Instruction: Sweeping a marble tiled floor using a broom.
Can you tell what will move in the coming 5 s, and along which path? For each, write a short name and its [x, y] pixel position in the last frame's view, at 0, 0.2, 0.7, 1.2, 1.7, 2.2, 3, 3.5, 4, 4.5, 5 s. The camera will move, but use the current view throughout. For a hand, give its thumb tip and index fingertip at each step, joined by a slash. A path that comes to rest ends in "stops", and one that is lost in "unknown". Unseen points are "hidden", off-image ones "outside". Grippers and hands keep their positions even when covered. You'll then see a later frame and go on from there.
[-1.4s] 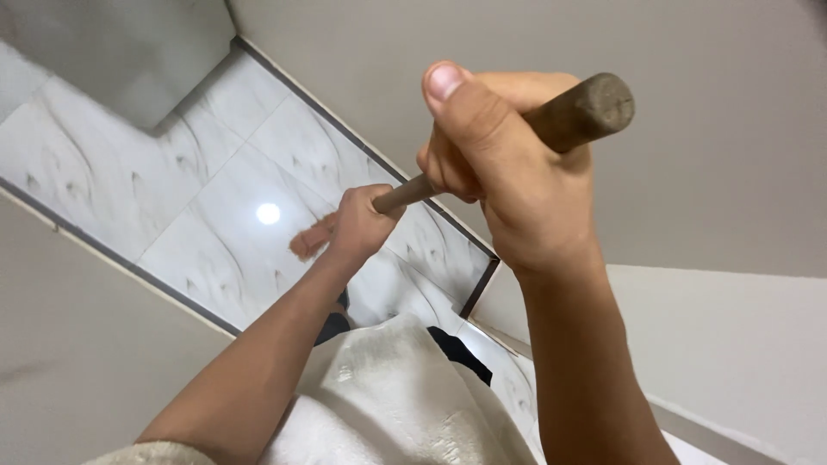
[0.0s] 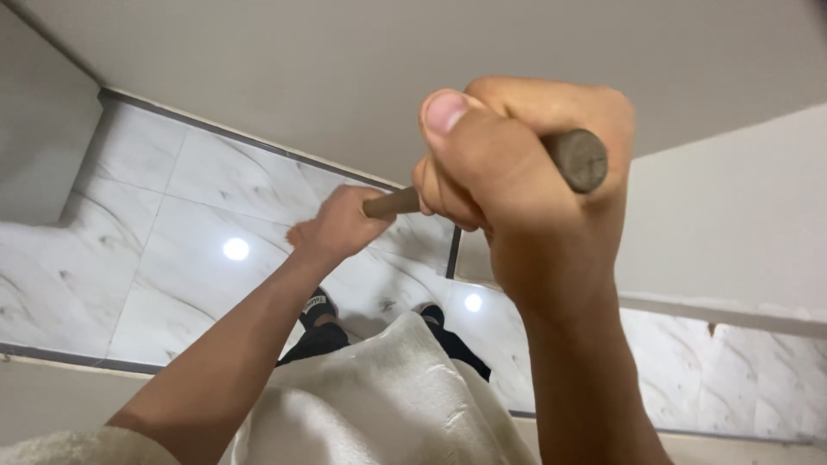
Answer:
wooden-handled broom: [393, 203] [379, 195] [427, 228] [431, 216] [407, 239] [387, 239] [538, 326] [524, 321] [537, 351] [509, 331] [568, 360]
left hand: [391, 219]/[380, 222] [371, 196]/[370, 198] [413, 234]/[404, 237] [428, 213]/[415, 210] [404, 247]/[395, 252] [372, 203]/[362, 224] [474, 279]/[467, 293] [485, 269]/[478, 272] [482, 298]/[468, 310] [457, 271]/[450, 300] [506, 313]/[502, 324]
right hand: [456, 112]/[507, 206] [453, 189]/[502, 265] [512, 183]/[550, 255] [525, 209]/[556, 289] [477, 143]/[496, 244] [529, 260]/[546, 319] [746, 410]/[761, 433] [677, 393]/[681, 429] outside [670, 409]/[697, 426] [788, 457]/[806, 460]

